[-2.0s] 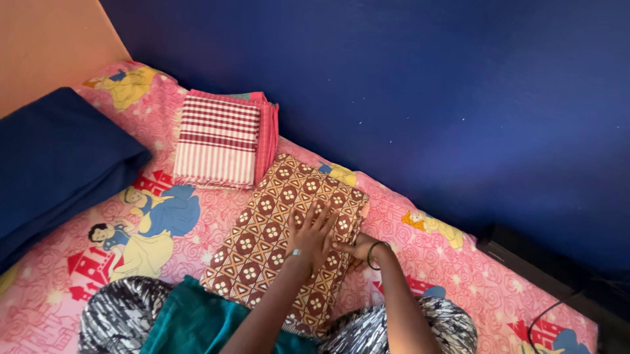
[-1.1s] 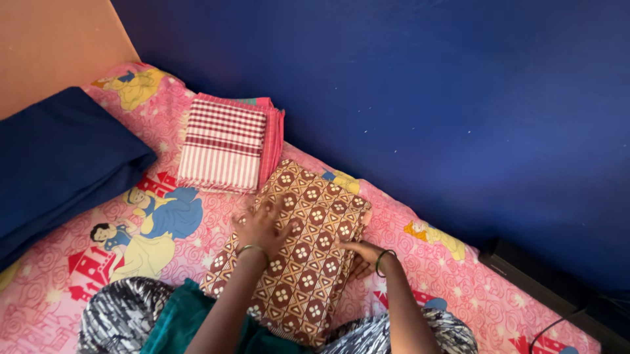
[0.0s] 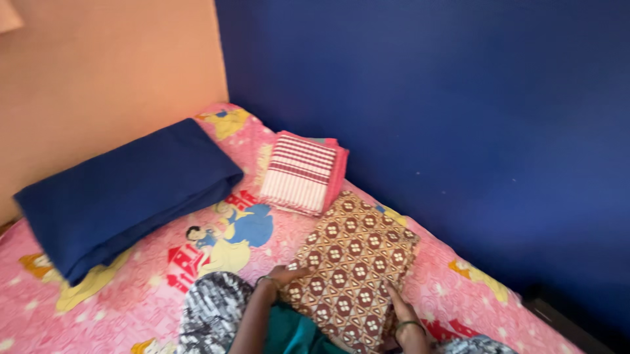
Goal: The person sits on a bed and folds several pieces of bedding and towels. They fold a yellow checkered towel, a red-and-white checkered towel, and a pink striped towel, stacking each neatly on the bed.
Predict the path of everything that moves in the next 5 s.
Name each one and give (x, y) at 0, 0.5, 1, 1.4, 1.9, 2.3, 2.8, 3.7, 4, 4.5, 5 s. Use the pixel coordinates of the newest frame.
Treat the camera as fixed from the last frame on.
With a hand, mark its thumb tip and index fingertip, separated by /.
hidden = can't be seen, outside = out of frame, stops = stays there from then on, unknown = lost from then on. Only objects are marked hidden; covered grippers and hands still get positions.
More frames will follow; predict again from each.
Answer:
brown patterned bedsheet: (349, 267) (347, 273) (359, 272) (252, 162) (160, 177) (149, 173) stops
yellow checkered fringed towel: (265, 157) (265, 157) (265, 157) (265, 157) (265, 157) (265, 157) (265, 157) (272, 165) (279, 177) (301, 200) (310, 230)
red-and-white checkered towel: (298, 174) (298, 174) (298, 174) (298, 174) (298, 174) (298, 174) (297, 174) (310, 168) (328, 191) (351, 249) (391, 264)
pink striped towel: (338, 174) (338, 174) (338, 174) (338, 174) (338, 174) (338, 174) (334, 176) (283, 167) (295, 193) (310, 246) (347, 256)
left hand: (309, 270)/(295, 274) (287, 243)/(309, 256) (264, 246)/(300, 235) (272, 255)/(296, 240) (269, 256)/(292, 246) (274, 259)/(295, 249) (278, 260)/(299, 251) (275, 265)/(292, 256) (268, 262)/(283, 254) (261, 260)/(279, 254) (260, 253)/(276, 249)
right hand: (387, 283)/(383, 287) (392, 291)/(381, 287) (415, 274)/(408, 262) (303, 163)/(316, 151) (186, 229)/(183, 239) (225, 223)/(221, 228) (305, 202)/(299, 206) (321, 181)/(318, 182) (340, 204)/(335, 204) (365, 260)/(357, 263) (410, 267)/(405, 273)

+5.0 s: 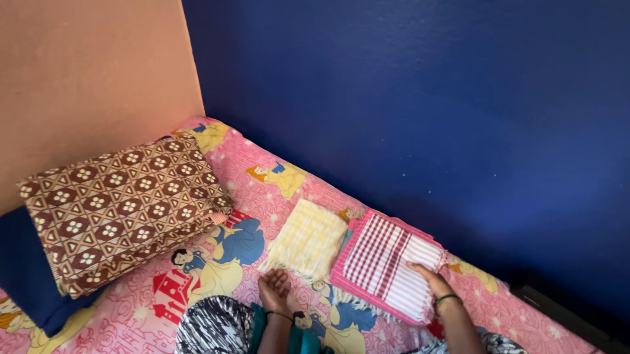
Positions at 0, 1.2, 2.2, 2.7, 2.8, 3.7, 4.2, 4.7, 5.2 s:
yellow checkered fringed towel: (306, 242) (306, 244) (294, 257) (293, 255) (294, 255) (317, 261) (322, 264) (318, 269) (322, 276)
red-and-white checkered towel: (392, 265) (409, 270) (435, 258) (466, 269) stops
pink striped towel: (346, 264) (385, 264) (410, 265) (459, 259) stops
left hand: (258, 274)/(274, 267) (284, 237)/(277, 233) (222, 254)/(215, 257) (228, 254)/(213, 259) (234, 256)/(218, 261) (253, 255)/(248, 258) (259, 262)/(254, 251) (224, 246)/(227, 242) (278, 277)/(263, 282)
right hand: (410, 265)/(405, 271) (413, 263)/(412, 259) (447, 260)/(453, 271) (411, 260)/(439, 251) (378, 264)/(403, 252) (387, 259)/(386, 257) (387, 262)/(388, 258) (406, 255)/(406, 246) (362, 287)/(379, 265)

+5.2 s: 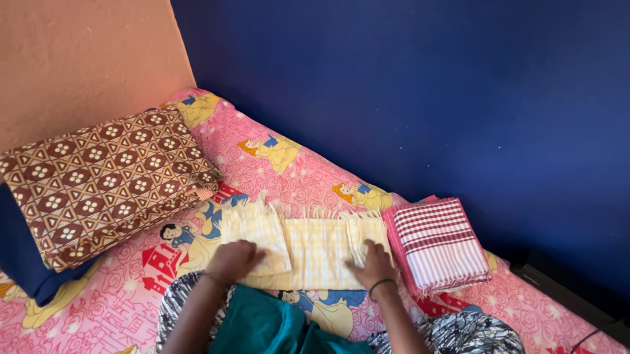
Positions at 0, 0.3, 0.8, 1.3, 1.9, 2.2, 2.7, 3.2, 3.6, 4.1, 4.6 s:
yellow checkered fringed towel: (308, 252) (310, 253) (307, 253) (318, 238) (302, 239) (293, 238) (324, 232) (336, 241) (330, 236) (287, 230) (285, 238)
left hand: (263, 252)/(249, 256) (271, 287)/(273, 249) (241, 231)/(238, 227) (196, 224)/(197, 214) (206, 220)/(210, 214) (206, 220)/(211, 215) (344, 244)/(353, 223) (378, 292)/(385, 260) (364, 255)/(354, 221) (197, 211)/(194, 206) (210, 223)/(206, 218)
right hand: (349, 263)/(368, 242) (358, 266)/(371, 245) (374, 251)/(380, 242) (459, 235)/(449, 224) (383, 230)/(388, 215) (338, 251)/(340, 242) (388, 231)/(368, 240) (373, 244)/(374, 247) (371, 228)/(359, 224) (336, 272)/(349, 232) (330, 264)/(336, 234)

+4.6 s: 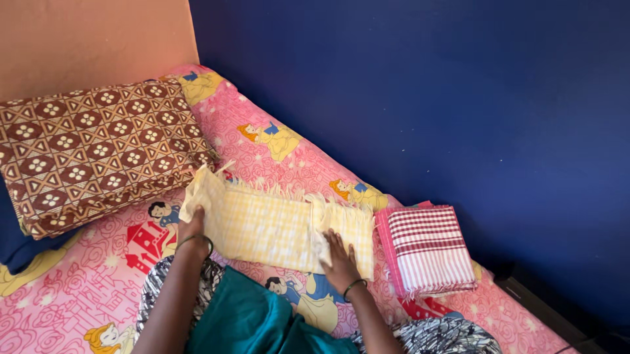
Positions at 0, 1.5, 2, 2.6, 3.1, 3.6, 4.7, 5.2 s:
yellow checkered fringed towel: (278, 231) (310, 234) (309, 235) (322, 230) (322, 238) (326, 243) stops
left hand: (201, 207)/(197, 201) (301, 262)/(303, 233) (252, 233)/(229, 229) (331, 245)/(332, 231) (334, 285)/(343, 272) (315, 264)/(312, 236) (317, 275)/(320, 250) (341, 247)/(341, 225)
right hand: (321, 262)/(330, 232) (322, 267)/(327, 238) (357, 256)/(380, 245) (344, 247)/(333, 253) (338, 251)/(358, 248) (346, 246)/(347, 245) (322, 246)/(323, 225) (331, 248)/(347, 225)

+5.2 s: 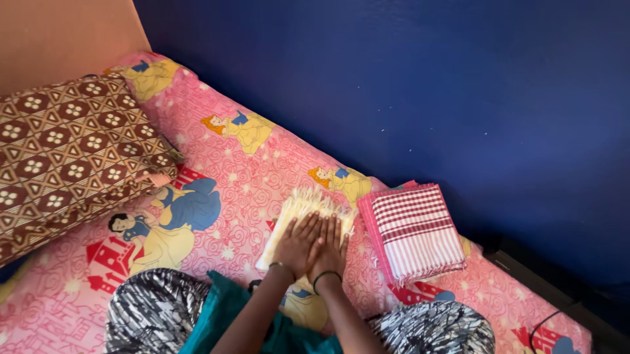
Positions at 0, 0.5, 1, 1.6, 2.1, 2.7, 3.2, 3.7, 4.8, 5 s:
left hand: (321, 242)/(320, 219) (311, 218)/(310, 195) (305, 230)/(296, 203) (287, 254)/(263, 233) (285, 252)/(265, 232) (310, 236)/(308, 213) (312, 209)/(313, 185) (300, 221)/(294, 194) (265, 242)/(259, 241) (265, 242)/(258, 242)
right hand: (312, 244)/(326, 218) (313, 234)/(331, 214) (312, 238)/(330, 217) (309, 243)/(336, 224) (300, 244)/(322, 220) (311, 233)/(336, 217) (314, 231)/(338, 216) (314, 233)/(335, 217) (291, 261)/(304, 235) (318, 248)/(340, 232)

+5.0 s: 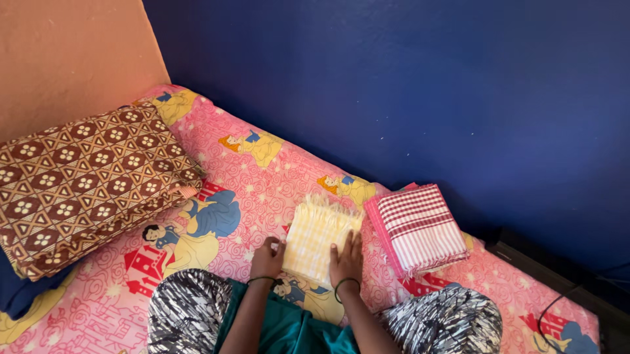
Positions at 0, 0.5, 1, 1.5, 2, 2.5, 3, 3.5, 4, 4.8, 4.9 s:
yellow checkered fringed towel: (319, 240) (313, 240) (306, 234) (300, 207) (248, 204) stops
red-and-white checkered towel: (422, 227) (422, 227) (422, 227) (422, 227) (422, 227) (422, 227) (421, 228) (325, 241) (322, 246) (311, 252) (313, 252)
left hand: (285, 242)/(278, 243) (274, 235)/(273, 233) (301, 251)/(288, 239) (276, 227)/(265, 196) (239, 226)/(213, 213) (232, 224)/(206, 217) (226, 219)/(215, 210) (268, 224)/(284, 244) (270, 233)/(282, 235) (279, 240)/(280, 229) (275, 239)/(279, 234)
right hand: (333, 246)/(352, 232) (335, 247)/(333, 247) (322, 245)/(318, 249) (343, 237)/(328, 244) (328, 243)/(325, 244) (382, 241)/(408, 217) (402, 246)/(424, 232) (321, 280)/(323, 248) (353, 253)/(360, 233) (338, 259)/(346, 252) (336, 258)/(342, 247)

